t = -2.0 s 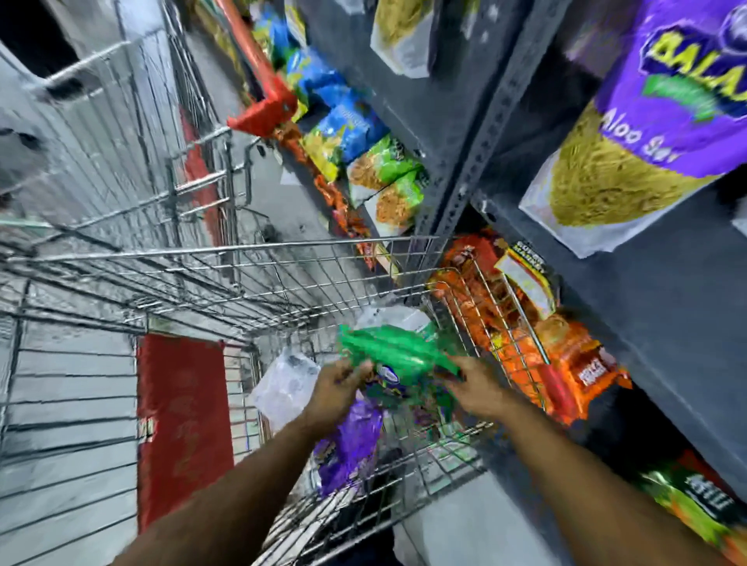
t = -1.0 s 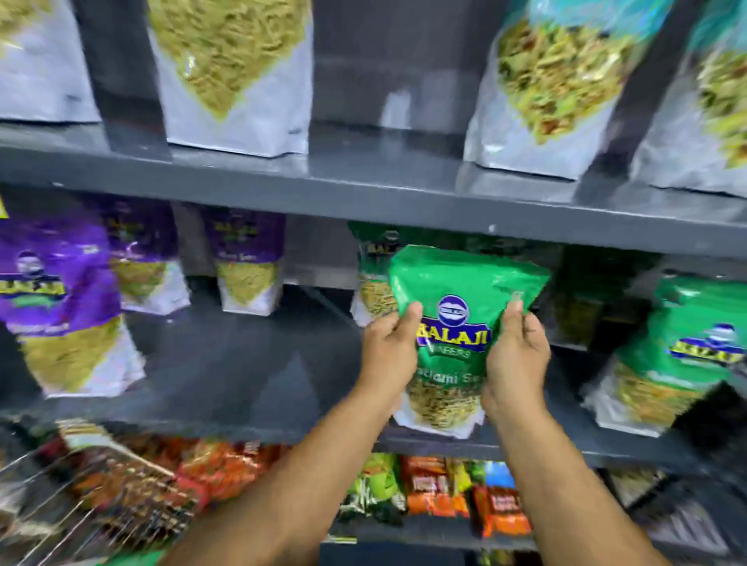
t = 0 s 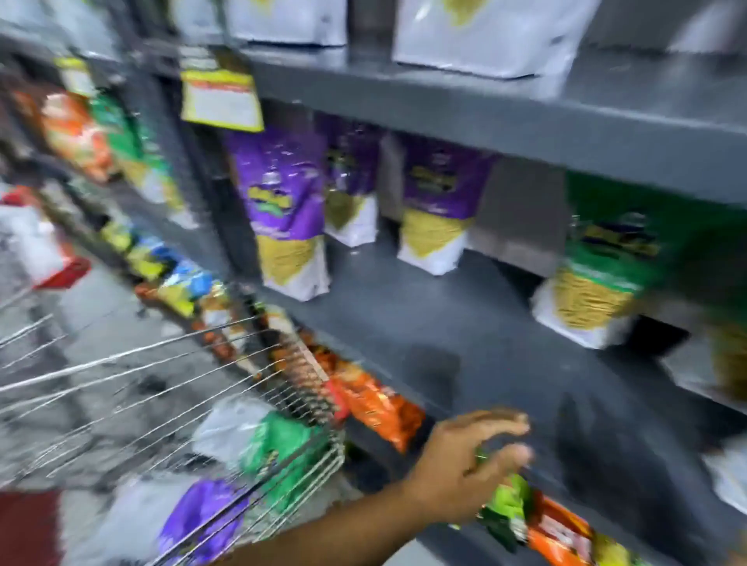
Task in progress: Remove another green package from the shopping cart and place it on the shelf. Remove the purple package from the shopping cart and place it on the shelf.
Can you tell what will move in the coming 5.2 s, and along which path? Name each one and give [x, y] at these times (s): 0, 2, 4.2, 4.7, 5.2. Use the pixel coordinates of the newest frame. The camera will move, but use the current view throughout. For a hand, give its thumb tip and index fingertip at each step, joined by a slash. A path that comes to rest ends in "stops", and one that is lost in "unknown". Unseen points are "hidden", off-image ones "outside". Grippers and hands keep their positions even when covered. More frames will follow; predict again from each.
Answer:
green Balaji Ratlami Sev package: [264, 447] [449, 342] hidden hidden hidden
purple Balaji Aloo Sev package: [177, 522] hidden [169, 519] [129, 491] [266, 336]
left hand: [521, 441]/[520, 427] [411, 317]/[420, 317] [153, 537]/[167, 541] [111, 484]/[106, 495] [210, 357]/[211, 360]
right hand: [731, 474]/[711, 478] [459, 344]/[465, 334] [220, 515]/[227, 513] [187, 457]/[183, 452] [304, 275]/[299, 280]

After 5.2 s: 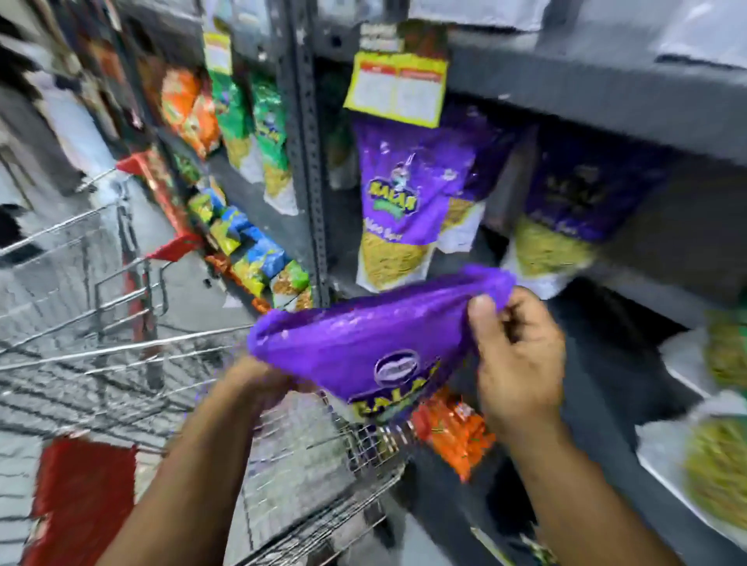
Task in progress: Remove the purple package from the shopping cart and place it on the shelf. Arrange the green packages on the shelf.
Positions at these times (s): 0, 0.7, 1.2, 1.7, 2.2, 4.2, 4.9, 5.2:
purple Balaji Aloo Sev package: [388, 350] [492, 281] [479, 279] stops
left hand: [306, 353]/[308, 357] [440, 256]/[442, 268] [737, 537]/[694, 386] [742, 540]/[726, 461] outside/[715, 470] outside outside outside
right hand: [479, 303]/[463, 306] [578, 266]/[599, 245] outside outside outside unknown

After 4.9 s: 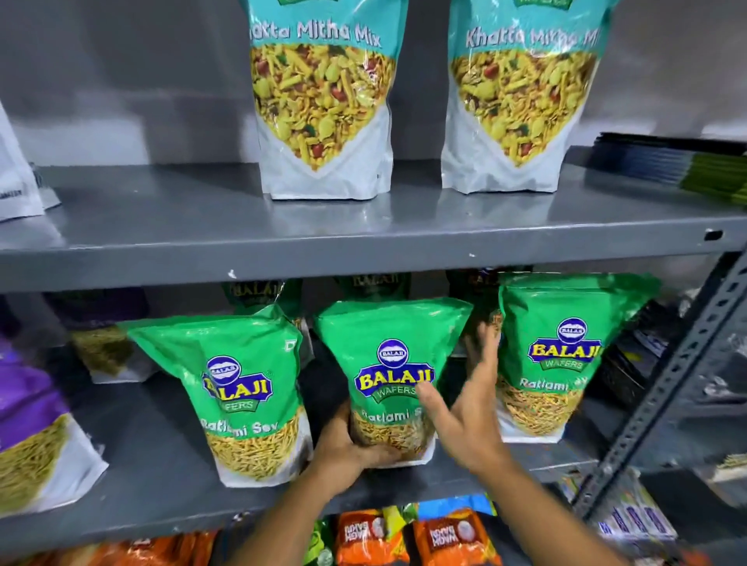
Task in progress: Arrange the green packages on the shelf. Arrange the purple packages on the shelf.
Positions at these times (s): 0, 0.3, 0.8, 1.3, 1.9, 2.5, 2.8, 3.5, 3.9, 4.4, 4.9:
green Balaji Ratlami Sev package: [393, 380] [396, 384] [403, 381] [413, 385] [424, 383] [431, 390] [431, 390] hidden hidden hidden hidden
purple Balaji Aloo Sev package: [33, 434] [33, 434] [33, 434] [33, 434] [33, 434] [33, 434] [33, 434] [40, 402] [50, 401] [41, 402] [93, 396]
left hand: [401, 460]/[376, 410] [400, 459]/[378, 417] [404, 459]/[380, 413] [337, 543]/[312, 461] [370, 480]/[369, 421] [316, 534]/[321, 463] outside [38, 491]/outside [37, 494]/outside [37, 505]/outside [21, 518]/outside
right hand: [414, 383]/[474, 325] [445, 389]/[434, 394] [448, 404]/[434, 393] [429, 463]/[455, 438] [444, 420]/[429, 409] [407, 460]/[424, 448] [91, 561]/[83, 532] outside outside outside [4, 476]/[63, 426]

